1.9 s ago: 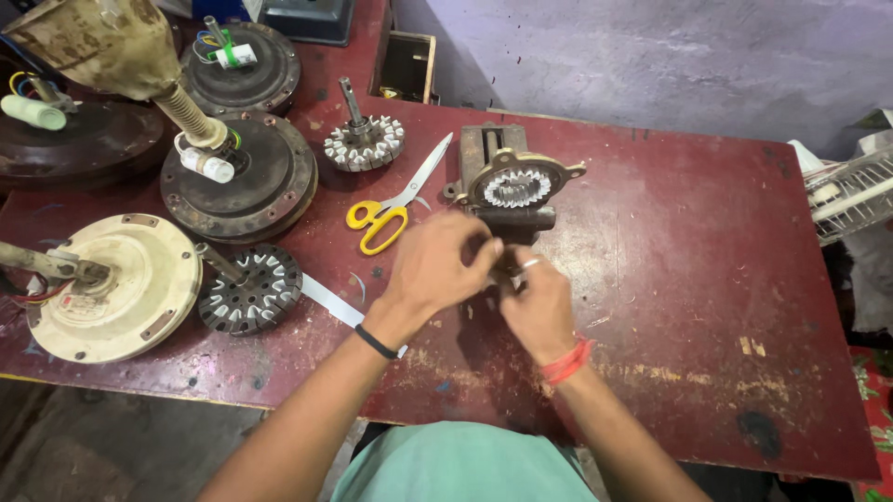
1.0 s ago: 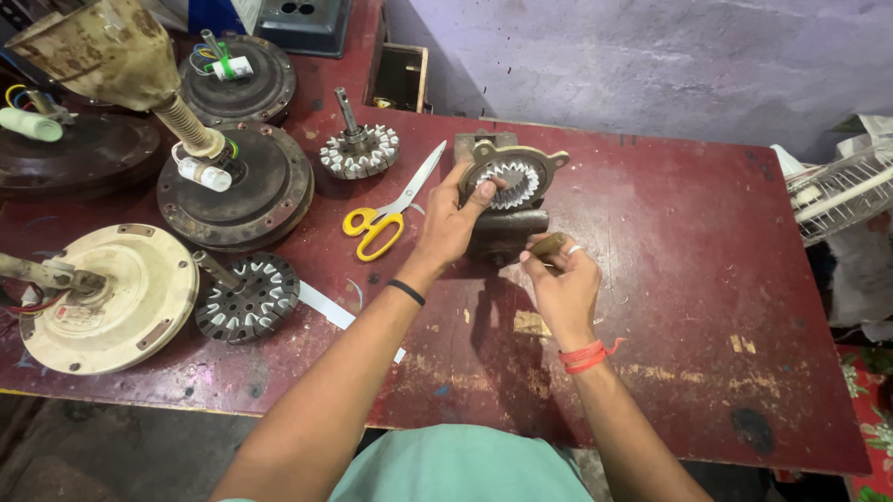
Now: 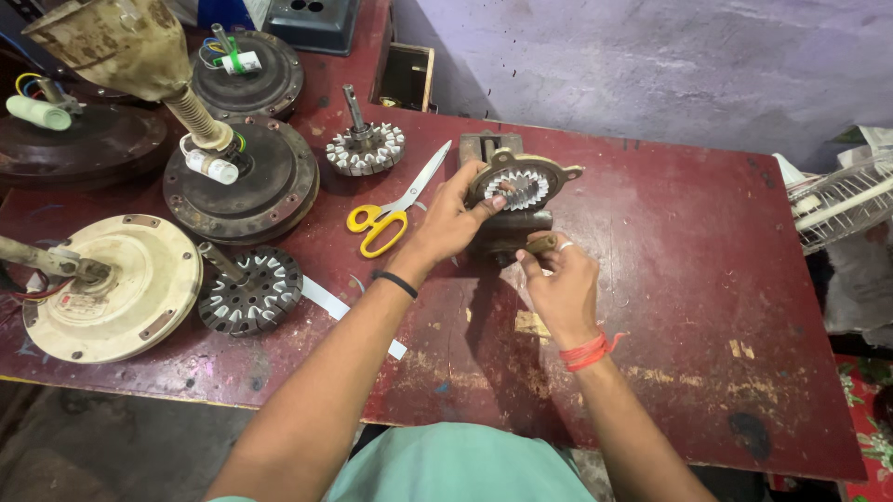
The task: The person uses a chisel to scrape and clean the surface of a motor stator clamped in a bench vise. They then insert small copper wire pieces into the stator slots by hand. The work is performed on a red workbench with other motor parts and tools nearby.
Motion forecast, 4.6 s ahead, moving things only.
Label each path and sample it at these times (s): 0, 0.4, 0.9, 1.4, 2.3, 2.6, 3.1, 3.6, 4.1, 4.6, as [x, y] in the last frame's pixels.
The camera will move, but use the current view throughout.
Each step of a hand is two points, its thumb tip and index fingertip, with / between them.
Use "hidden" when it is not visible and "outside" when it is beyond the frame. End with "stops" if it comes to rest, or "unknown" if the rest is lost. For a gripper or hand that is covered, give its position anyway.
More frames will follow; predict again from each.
brass-handled chisel: [537, 244] [477, 274] [452, 297] [443, 292] [450, 298] [448, 296] [465, 259] [462, 262] [476, 251] [486, 252]
right hand: [522, 251]/[529, 240] [481, 276]/[479, 259] [466, 300]/[457, 282] [457, 292]/[456, 283] [467, 298]/[456, 279] [464, 294]/[455, 279] [478, 266]/[476, 248] [476, 284]/[475, 278] [481, 262]/[486, 246] [486, 259]/[492, 247]

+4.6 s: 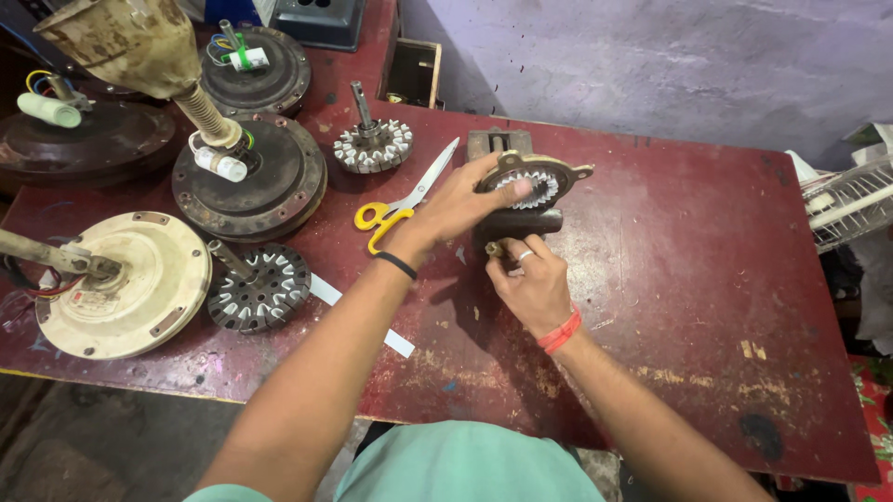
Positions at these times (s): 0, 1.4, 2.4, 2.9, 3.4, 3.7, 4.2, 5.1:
brass-handled chisel: [494, 248] [527, 244] [554, 239] [551, 233] [555, 233] [554, 233] [558, 231] [625, 277]
left hand: [522, 186]/[521, 169] [528, 163]/[528, 172] [528, 165]/[529, 171] [520, 165]/[522, 185] [521, 164]/[525, 183] [521, 165]/[523, 186] [522, 166]/[524, 184] [509, 240]/[489, 180]
right hand: [494, 255]/[500, 244] [510, 244]/[522, 248] [526, 238]/[552, 213] [530, 234]/[544, 197] [533, 232]/[544, 196] [537, 234]/[543, 198] [542, 230]/[545, 193] [619, 275]/[631, 266]

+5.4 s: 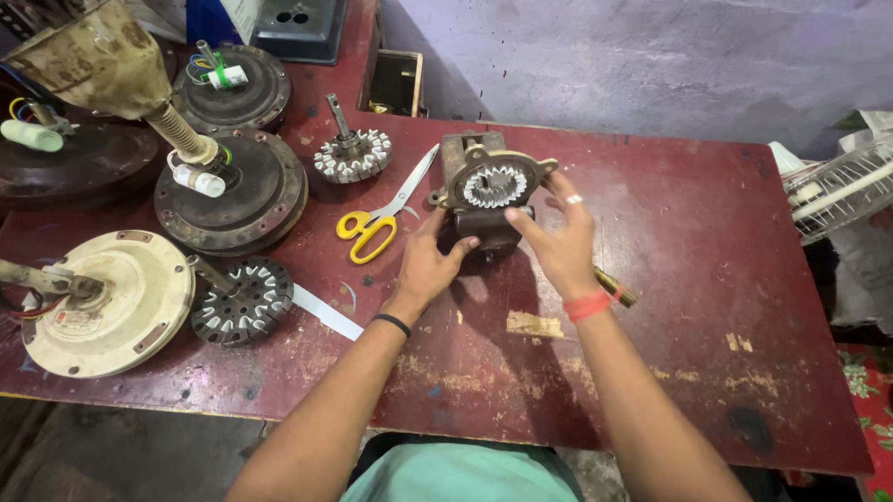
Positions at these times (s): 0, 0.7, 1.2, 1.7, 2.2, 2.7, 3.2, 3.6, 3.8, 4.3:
thin copper wire piece: hidden hidden [470, 274] [449, 274] [487, 262] [521, 251] [501, 226] [500, 245] [493, 232] [496, 215]
left hand: [479, 240]/[450, 201] [443, 242]/[438, 223] [463, 273]/[469, 286] [449, 254]/[453, 273] [447, 250]/[455, 264] [506, 255]/[510, 273] [476, 234]/[482, 252] [495, 292]/[495, 305] [459, 221]/[476, 247] [465, 218]/[472, 218]
right hand: [514, 213]/[541, 170] [492, 217]/[499, 185] [485, 265]/[476, 267] [471, 305]/[455, 282] [549, 291]/[548, 265] [556, 205]/[553, 209] [536, 221]/[528, 217] [511, 230]/[506, 230] [507, 228]/[510, 220] [521, 234]/[518, 223]

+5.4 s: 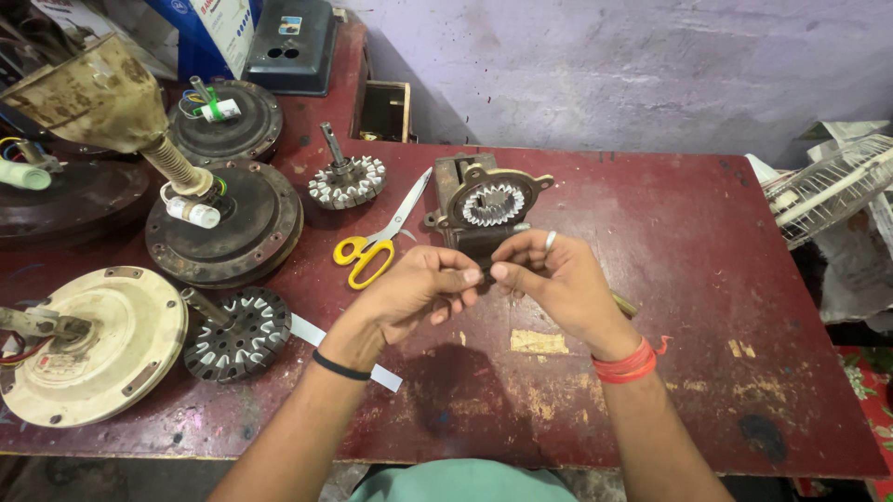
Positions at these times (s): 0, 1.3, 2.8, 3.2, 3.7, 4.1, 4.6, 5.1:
thin copper wire piece: [487, 275] [485, 296] [481, 260] [493, 274] [491, 275] [495, 278] [496, 272] [496, 288]
left hand: [474, 274]/[477, 282] [480, 287]/[482, 279] [469, 249]/[477, 244] [487, 269]/[488, 270] [485, 270]/[491, 266] [449, 290]/[477, 278] [479, 262]/[491, 284] [481, 265]/[485, 281]
right hand: [498, 273]/[495, 261] [484, 309]/[490, 312] [490, 272]/[494, 262] [491, 278]/[494, 266] [494, 281]/[495, 270] [507, 274]/[500, 274] [512, 278]/[501, 280] [498, 302]/[501, 256]

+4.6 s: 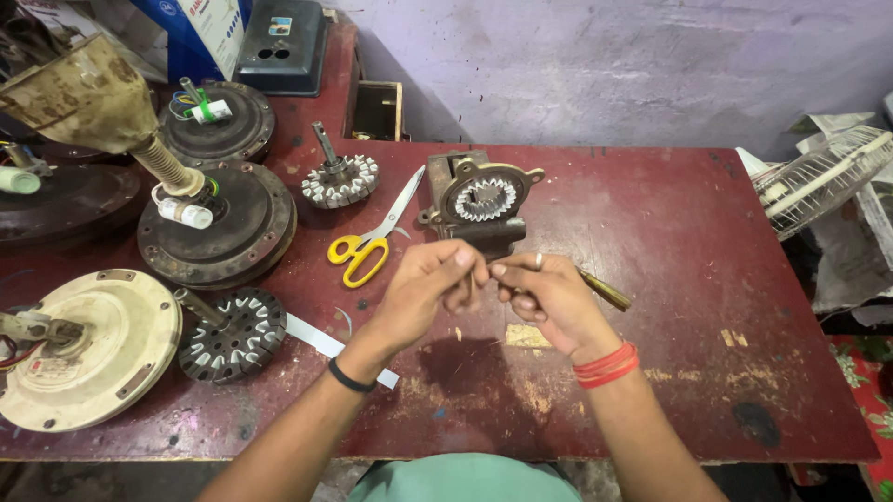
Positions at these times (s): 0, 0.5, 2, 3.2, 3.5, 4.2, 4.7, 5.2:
thin copper wire piece: [488, 265] [489, 281] [481, 285] [485, 287] [483, 287] [481, 287] [483, 290] [483, 269]
left hand: [471, 254]/[483, 277] [474, 259]/[479, 275] [475, 283]/[476, 290] [473, 280]/[474, 280] [474, 281]/[475, 283] [474, 286]/[476, 286] [480, 280]/[482, 279] [471, 259]/[484, 254]
right hand: [505, 272]/[494, 273] [491, 294]/[493, 249] [484, 296]/[484, 285] [492, 292]/[486, 290] [492, 297]/[490, 282] [490, 301]/[489, 289] [490, 299]/[490, 292] [505, 276]/[497, 276]

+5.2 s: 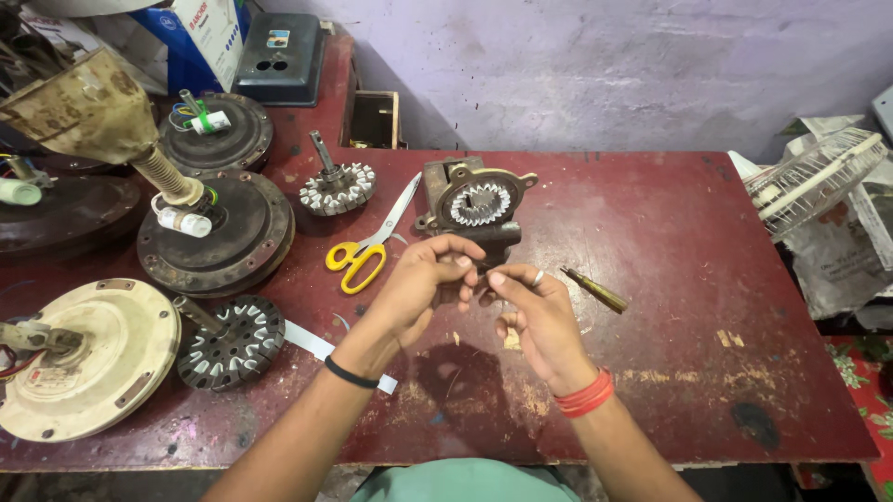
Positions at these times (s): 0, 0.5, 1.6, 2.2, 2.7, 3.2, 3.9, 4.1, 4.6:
thin copper wire piece: [480, 273] [472, 264] [478, 269] [471, 275] [475, 263] [490, 211] [493, 220] [484, 221] [477, 212]
left hand: [468, 263]/[481, 259] [452, 247]/[459, 240] [470, 262]/[474, 250] [443, 273]/[452, 267] [429, 226]/[435, 218] [439, 162]/[468, 176] [447, 175]/[466, 185] [434, 175]/[451, 184] [425, 181]/[439, 176]
right hand: [501, 280]/[494, 280] [494, 276]/[487, 278] [483, 272]/[483, 262] [483, 286]/[480, 284] [514, 262]/[509, 264] [498, 219]/[497, 222] [498, 230]/[500, 226] [484, 229]/[490, 225] [480, 219]/[484, 218]

